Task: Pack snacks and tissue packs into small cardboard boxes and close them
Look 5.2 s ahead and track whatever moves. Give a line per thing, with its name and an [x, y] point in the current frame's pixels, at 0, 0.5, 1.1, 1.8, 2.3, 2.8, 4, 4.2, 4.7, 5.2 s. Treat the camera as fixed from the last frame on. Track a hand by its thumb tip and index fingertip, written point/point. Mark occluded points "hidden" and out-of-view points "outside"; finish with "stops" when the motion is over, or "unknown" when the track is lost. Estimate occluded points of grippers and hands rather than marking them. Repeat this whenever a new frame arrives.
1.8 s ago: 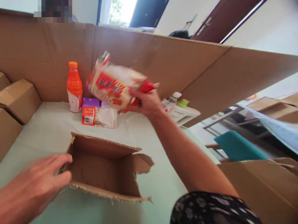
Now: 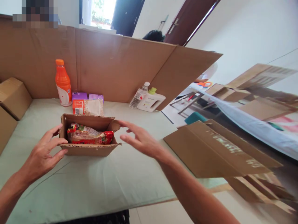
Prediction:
small cardboard box: [88, 137] [90, 136] [94, 132] [93, 136] [91, 140] [36, 125] [29, 99] stops
small cardboard box: [217, 149] [217, 149] [217, 149] [217, 149] [217, 149] hidden [213, 151] [182, 136] [102, 138] [98, 139]
left hand: [62, 148]/[65, 143] [65, 144]/[68, 143] [68, 146]/[73, 140] [72, 139]/[79, 129] [74, 157]/[79, 144] [36, 140]/[33, 130] unknown
right hand: [121, 134]/[117, 122] [120, 148]/[109, 129] [99, 119]/[95, 118] [113, 145]/[107, 132] [112, 144]/[107, 133] [61, 113]/[50, 108] [199, 126]/[197, 129] [163, 130]/[163, 129] [124, 154]/[118, 148] [111, 154]/[120, 149]

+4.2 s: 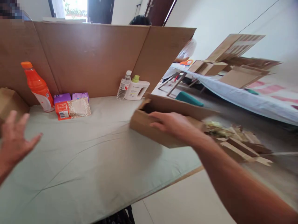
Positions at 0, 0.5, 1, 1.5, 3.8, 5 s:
small cardboard box: [168, 123] [83, 144] [79, 146] [85, 148] hidden [72, 149]
flat orange and white snack packet: [73, 109] [73, 109] [73, 109] [73, 109] [88, 119] [67, 151]
right hand: [147, 120]/[148, 119] [110, 156]/[104, 150] [90, 163]/[104, 152] [106, 119]/[105, 124] [90, 125]/[93, 125] [80, 149]/[80, 147]

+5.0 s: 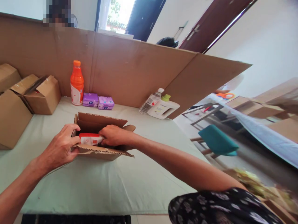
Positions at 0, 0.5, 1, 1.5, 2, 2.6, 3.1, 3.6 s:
small cardboard box: [101, 138] [101, 136] [100, 136] [99, 136] [99, 141] [65, 147] [24, 121] [24, 118]
left hand: [75, 144]/[78, 146] [76, 142]/[78, 144] [75, 144]/[80, 137] [79, 137]/[78, 123] [79, 133]/[81, 120] [55, 163]/[50, 147] [28, 129]/[11, 121] [61, 159]/[60, 147]
right hand: [104, 142]/[103, 140] [97, 137]/[99, 141] [135, 126]/[131, 130] [129, 142]/[117, 140] [116, 139]/[112, 122] [87, 137]/[79, 126] [46, 140]/[44, 132] [80, 202]/[72, 190]

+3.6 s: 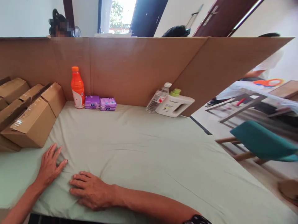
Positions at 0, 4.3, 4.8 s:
left hand: [63, 160]/[62, 148] [33, 139]/[32, 130] [30, 138]/[27, 127]

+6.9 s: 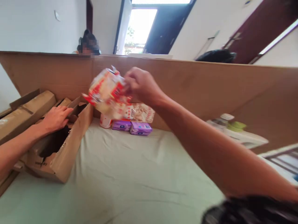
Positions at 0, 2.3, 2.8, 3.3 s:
red and cream rice cracker bag: [108, 93] [136, 135] stops
small red snack pouch: hidden hidden [172, 141] [160, 136]

